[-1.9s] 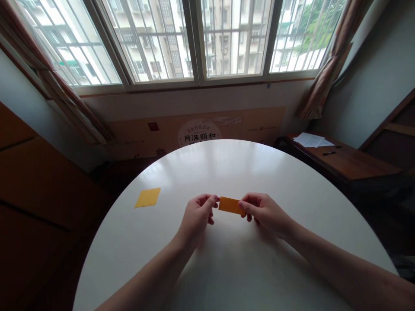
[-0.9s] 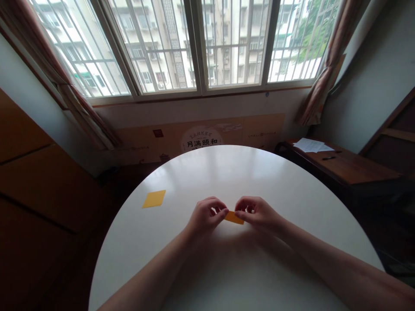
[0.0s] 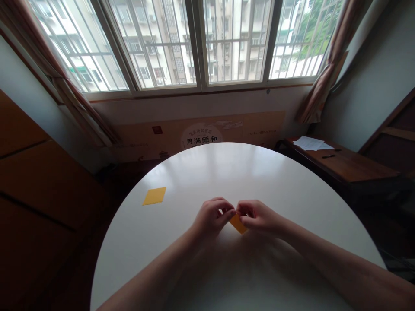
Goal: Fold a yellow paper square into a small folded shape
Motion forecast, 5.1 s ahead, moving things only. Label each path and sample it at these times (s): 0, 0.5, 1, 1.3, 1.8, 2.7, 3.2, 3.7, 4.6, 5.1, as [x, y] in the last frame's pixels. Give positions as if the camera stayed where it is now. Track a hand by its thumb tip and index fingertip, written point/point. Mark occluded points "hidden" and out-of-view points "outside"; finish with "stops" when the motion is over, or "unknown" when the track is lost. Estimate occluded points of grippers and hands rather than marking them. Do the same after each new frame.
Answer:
folded yellow paper: [238, 223] [228, 207] [231, 214] [238, 210] [238, 215] [239, 216] [239, 223] [240, 222] [241, 222] [235, 214]
left hand: [235, 211]/[234, 216] [224, 196]/[223, 200] [231, 203]/[229, 209] [239, 209]/[239, 219] [238, 204]/[237, 209] [236, 212]/[234, 215] [237, 222]/[236, 223] [225, 222]/[227, 222] [235, 211]/[232, 219] [230, 203]/[226, 211]
right hand: [243, 221]/[241, 222] [247, 214]/[246, 217] [240, 218]/[233, 201] [241, 208]/[241, 212] [239, 205]/[241, 214] [235, 213]/[237, 216] [240, 223]/[240, 224] [246, 220]/[245, 221] [243, 220]/[243, 220] [245, 213]/[247, 215]

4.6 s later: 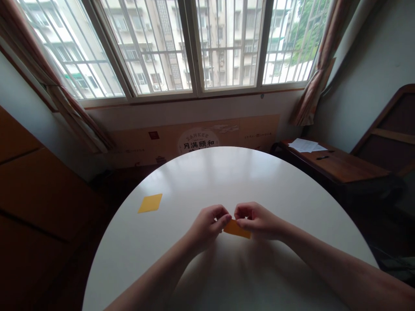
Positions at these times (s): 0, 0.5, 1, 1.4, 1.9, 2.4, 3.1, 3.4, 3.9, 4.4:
folded yellow paper: [237, 228] [231, 220] [228, 213] [229, 213] [228, 215] [225, 217] [228, 224] [225, 218] [232, 210] [231, 210]
left hand: [232, 216]/[229, 225] [226, 209]/[222, 217] [223, 205]/[219, 213] [222, 205]/[219, 213] [221, 207]/[219, 215] [220, 206]/[218, 214] [216, 206]/[218, 208] [215, 213]/[221, 213] [220, 244]/[222, 227] unknown
right hand: [240, 226]/[239, 226] [241, 218]/[243, 221] [243, 211]/[245, 212] [238, 199]/[239, 207] [234, 211]/[238, 213] [240, 211]/[232, 205] [234, 227]/[232, 232] [233, 223]/[228, 227] [238, 215]/[242, 220] [239, 217]/[234, 217]

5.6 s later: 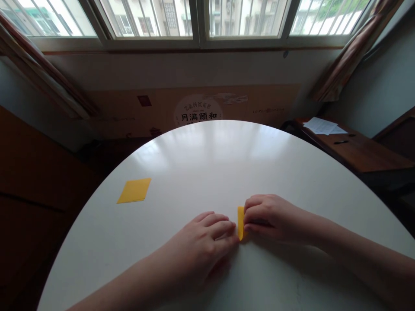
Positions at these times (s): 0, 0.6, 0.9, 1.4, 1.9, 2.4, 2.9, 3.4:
folded yellow paper: [241, 222] [240, 222] [240, 220] [242, 221] [243, 227] [243, 231] [245, 234] [247, 234]
left hand: [230, 261]/[245, 247] [228, 264]/[247, 242] [230, 267]/[248, 236] [231, 278]/[252, 240] [229, 293]/[253, 246] [229, 296]/[251, 250] [231, 282]/[243, 256] [235, 287]/[251, 257]
right hand: [245, 229]/[246, 233] [243, 224]/[249, 229] [243, 224]/[249, 230] [250, 234]/[247, 237] [250, 237]/[253, 245] [247, 235]/[254, 241] [246, 235]/[257, 239] [248, 236]/[259, 241]

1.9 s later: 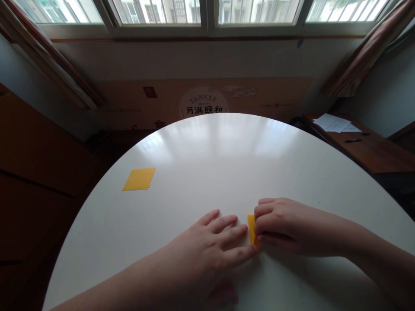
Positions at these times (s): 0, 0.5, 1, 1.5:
folded yellow paper: [253, 229] [253, 233] [255, 236] [257, 236]
left hand: [238, 299]/[265, 251] [239, 303]/[263, 255] [240, 288]/[253, 260] [243, 292]/[260, 261]

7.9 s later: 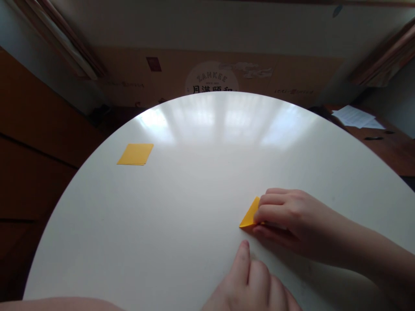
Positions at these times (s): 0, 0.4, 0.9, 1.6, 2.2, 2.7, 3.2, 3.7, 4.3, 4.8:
folded yellow paper: [251, 215] [250, 216] [250, 217] [251, 218] [253, 223] stops
left hand: [280, 281]/[273, 300] [274, 273]/[276, 292] [275, 269]/[279, 293] [272, 272]/[281, 295] [291, 271]/[288, 293] [283, 278]/[283, 292] [282, 276]/[283, 293] [289, 273]/[287, 294] [289, 269]/[289, 296] [296, 270]/[289, 293]
right hand: [254, 227]/[255, 234] [258, 227]/[264, 238] [254, 224]/[260, 234] [255, 222]/[263, 233] [259, 219]/[270, 230] stops

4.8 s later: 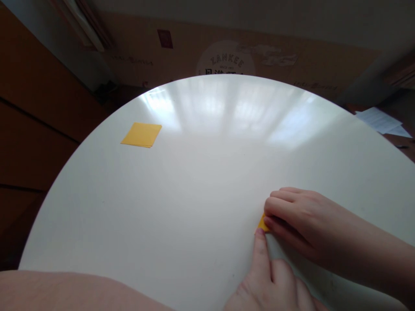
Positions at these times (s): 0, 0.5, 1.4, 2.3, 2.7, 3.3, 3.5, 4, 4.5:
folded yellow paper: [263, 223] [263, 223] [264, 224] [263, 221] [264, 220] [263, 219] [264, 215] [267, 213] [269, 213]
left hand: [304, 278]/[298, 304] [309, 287]/[297, 305] [308, 281]/[302, 303] [286, 281]/[300, 294] [287, 277]/[298, 293] [288, 278]/[292, 289] [291, 275]/[289, 288] [293, 279]/[287, 290] [285, 278]/[287, 287]
right hand: [271, 221]/[283, 234] [273, 222]/[284, 235] [273, 219]/[284, 233] [273, 218]/[283, 232] [275, 219]/[284, 233] [272, 217]/[267, 230] [269, 222]/[270, 235] [276, 222]/[267, 229] [290, 198]/[274, 192]

